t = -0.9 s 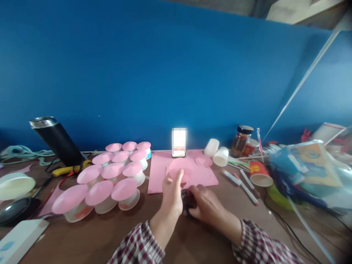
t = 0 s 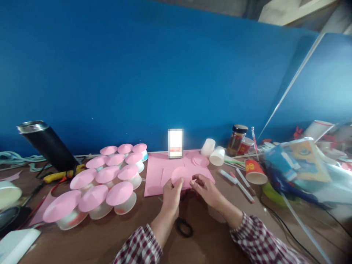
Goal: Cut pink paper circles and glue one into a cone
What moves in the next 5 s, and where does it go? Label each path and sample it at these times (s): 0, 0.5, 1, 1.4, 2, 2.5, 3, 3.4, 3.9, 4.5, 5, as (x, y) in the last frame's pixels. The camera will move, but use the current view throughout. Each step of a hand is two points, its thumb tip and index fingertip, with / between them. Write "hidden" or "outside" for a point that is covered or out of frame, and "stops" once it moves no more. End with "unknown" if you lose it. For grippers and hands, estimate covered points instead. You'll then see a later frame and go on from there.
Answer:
black-handled scissors: (180, 217) (180, 217) (180, 217) (180, 217) (180, 217) (180, 217) (180, 217) (180, 217) (180, 217) (190, 217) (218, 198)
pink paper circle: (181, 177) (200, 161) stops
small pink paper rectangle: (167, 175) (167, 175) (167, 175) (167, 175) (167, 175) (167, 175) (173, 173) (176, 174) (175, 162) (173, 160) (172, 161)
pink paper offcut: (186, 186) (186, 186) (187, 181) (192, 179) (214, 177) (220, 178) (221, 178) (227, 177) (225, 181) stops
left hand: (184, 177)/(183, 178) (187, 180)/(187, 179) (193, 186)/(195, 187) (191, 184)/(191, 185) (188, 182)/(189, 184) (185, 180)/(186, 184) (168, 180)/(164, 171) (168, 180)/(166, 173) (166, 170)/(164, 170) stops
right hand: (191, 181)/(191, 184) (217, 163)/(210, 168) (194, 173)/(194, 173) (196, 179)/(194, 173) (193, 184)/(188, 177) (194, 183)/(190, 177) (192, 186)/(186, 180) (202, 178)/(202, 182) (199, 181)/(200, 184) (201, 226)/(190, 216) (222, 217)/(206, 197)

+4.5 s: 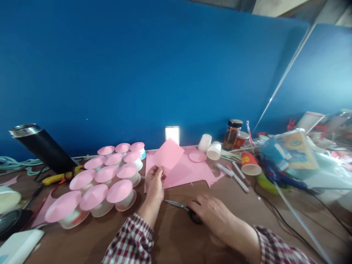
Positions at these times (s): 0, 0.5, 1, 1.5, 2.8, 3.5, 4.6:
black-handled scissors: (186, 208) (205, 188) (205, 156) (202, 159) (197, 167) (184, 173) (177, 181)
small pink paper rectangle: (168, 156) (168, 157) (174, 162) (181, 170) (174, 169) (168, 167) (165, 168)
left hand: (164, 166)/(160, 167) (165, 167)/(161, 168) (166, 167)/(163, 168) (169, 168)/(167, 167) (179, 172)/(175, 172) (171, 168)/(169, 171) (174, 169)/(170, 175)
right hand: (199, 217)/(189, 209) (217, 207)/(202, 189) (200, 160)/(201, 153) (196, 165)/(197, 160) (190, 172)/(192, 166) (185, 179)/(183, 170) (181, 185)/(178, 182)

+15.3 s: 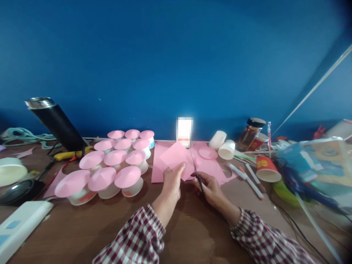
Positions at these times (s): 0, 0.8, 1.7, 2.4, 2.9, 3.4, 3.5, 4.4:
left hand: (185, 162)/(177, 166) (184, 162)/(176, 166) (186, 162)/(179, 165) (184, 162)/(176, 164) (186, 161)/(181, 163) (185, 161)/(179, 162) (184, 161)/(177, 163) (188, 162)/(183, 162)

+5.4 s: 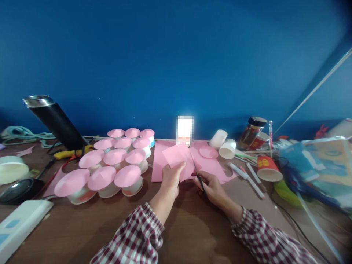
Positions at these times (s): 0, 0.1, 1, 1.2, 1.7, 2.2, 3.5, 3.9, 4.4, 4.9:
left hand: (187, 161)/(182, 161) (187, 161)/(182, 161) (186, 160)/(181, 160) (186, 160)/(182, 161) (185, 160)/(180, 161) (185, 161)/(176, 164) (183, 163)/(175, 165) (182, 162)/(175, 165) (182, 162)/(179, 165) (180, 165)/(176, 165)

